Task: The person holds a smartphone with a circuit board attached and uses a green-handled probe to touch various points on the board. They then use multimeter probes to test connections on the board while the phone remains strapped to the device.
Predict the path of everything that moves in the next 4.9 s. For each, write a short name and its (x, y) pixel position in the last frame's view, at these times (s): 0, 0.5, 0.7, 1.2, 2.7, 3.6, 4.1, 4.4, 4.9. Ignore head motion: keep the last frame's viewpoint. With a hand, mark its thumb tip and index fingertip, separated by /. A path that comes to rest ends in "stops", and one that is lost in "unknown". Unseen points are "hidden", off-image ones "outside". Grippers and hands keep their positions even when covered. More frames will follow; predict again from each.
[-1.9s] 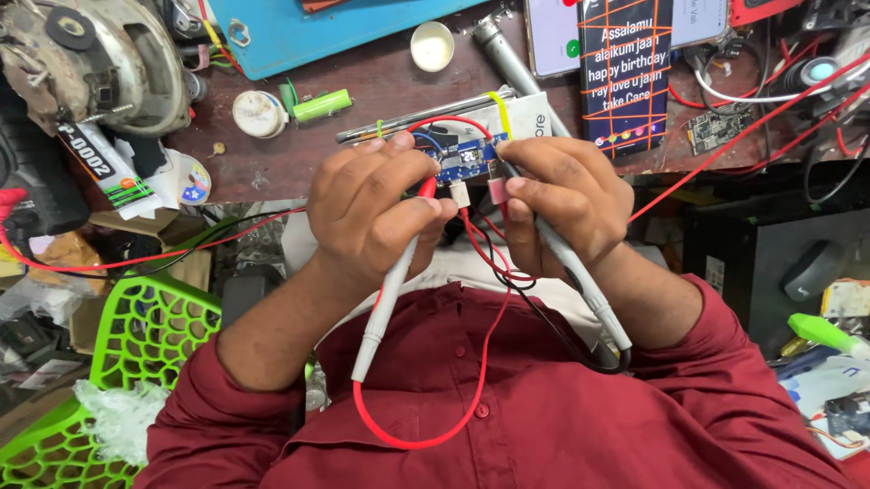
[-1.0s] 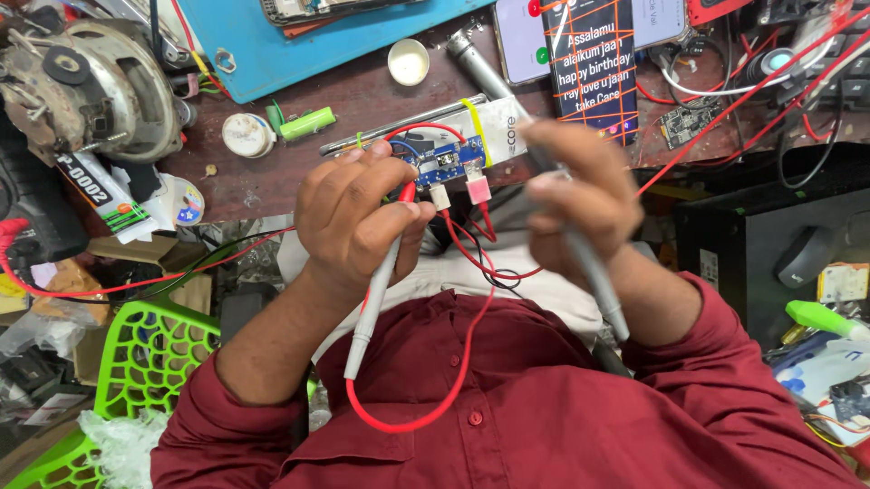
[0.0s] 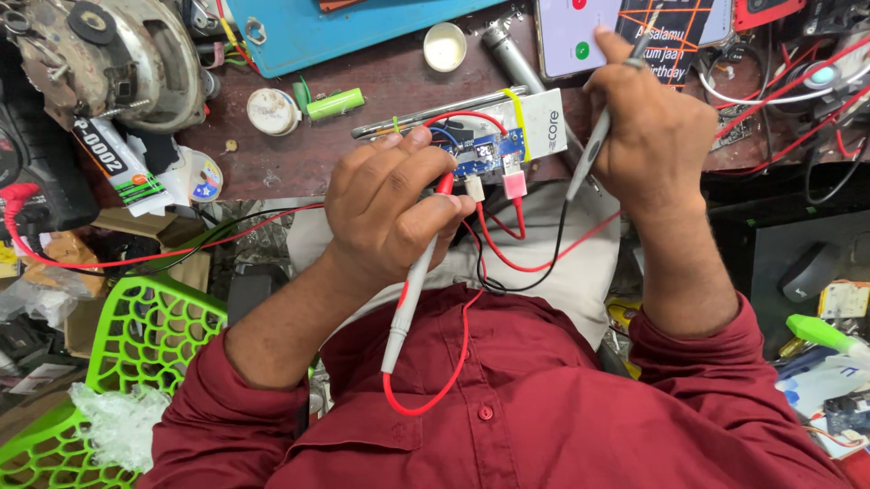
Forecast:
red and grey multimeter probe: (416, 277) (415, 277) (416, 277) (420, 275) (431, 269) (435, 274) (423, 274) stops
black and grey multimeter probe: (601, 128) (598, 127) (604, 132) (629, 241) (604, 231) (597, 239) (589, 242) stops
right hand: (592, 96)/(600, 90) (580, 100)/(592, 87) (612, 88)/(607, 83) (590, 196)/(605, 152) (537, 166)/(562, 168) (535, 164)/(557, 161) (523, 164)/(555, 165) stops

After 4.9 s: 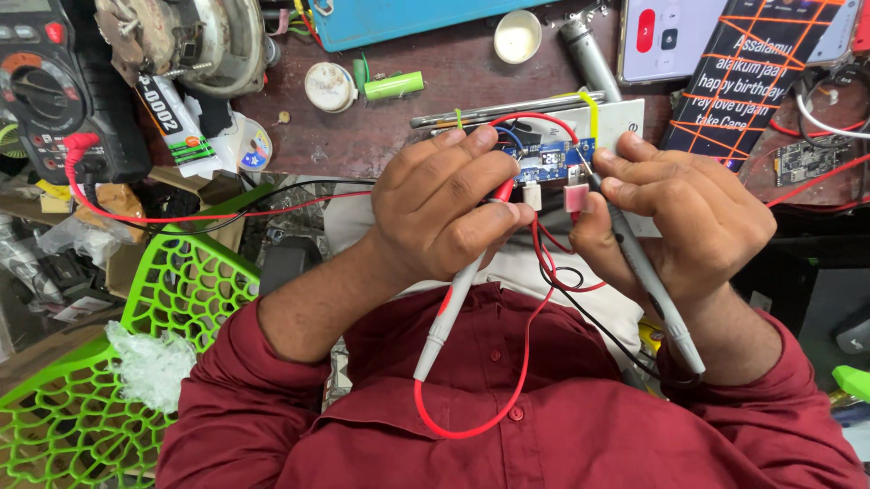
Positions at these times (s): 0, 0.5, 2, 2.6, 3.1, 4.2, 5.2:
red and grey multimeter probe: (461, 281) (464, 283) (463, 284) (463, 278) (486, 262) (477, 273) (464, 281)
black and grey multimeter probe: (644, 272) (641, 272) (638, 273) (641, 269) (657, 248) (647, 262) (637, 271)
right hand: (588, 180)/(621, 190) (583, 179)/(618, 187) (585, 179)/(617, 183) (589, 182)/(621, 185) (620, 203)/(636, 183) (602, 186)/(624, 180) (584, 176)/(617, 182)

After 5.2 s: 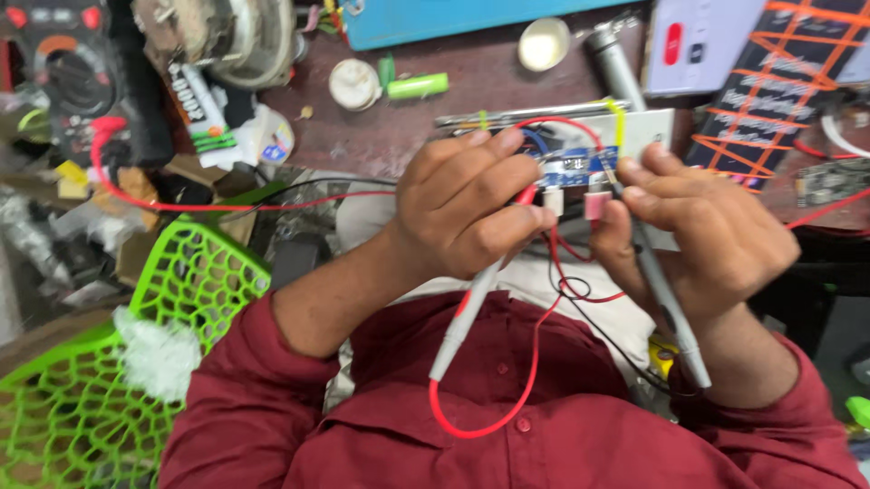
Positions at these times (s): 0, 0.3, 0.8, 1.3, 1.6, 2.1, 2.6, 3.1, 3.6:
red and grey multimeter probe: (480, 284) (478, 285) (475, 278) (478, 279) (479, 285) (481, 281) (496, 273) stops
black and grey multimeter probe: (659, 283) (655, 285) (690, 348) (738, 438) (679, 273) (678, 269) (672, 269) (658, 269) (654, 271)
right hand: (608, 183)/(642, 191) (610, 192)/(645, 197) (651, 375)/(633, 349) (643, 344)/(643, 316) (625, 205)/(657, 188) (614, 201)/(645, 195) (622, 202)/(651, 201) (617, 193)/(647, 206) (610, 190)/(640, 204)

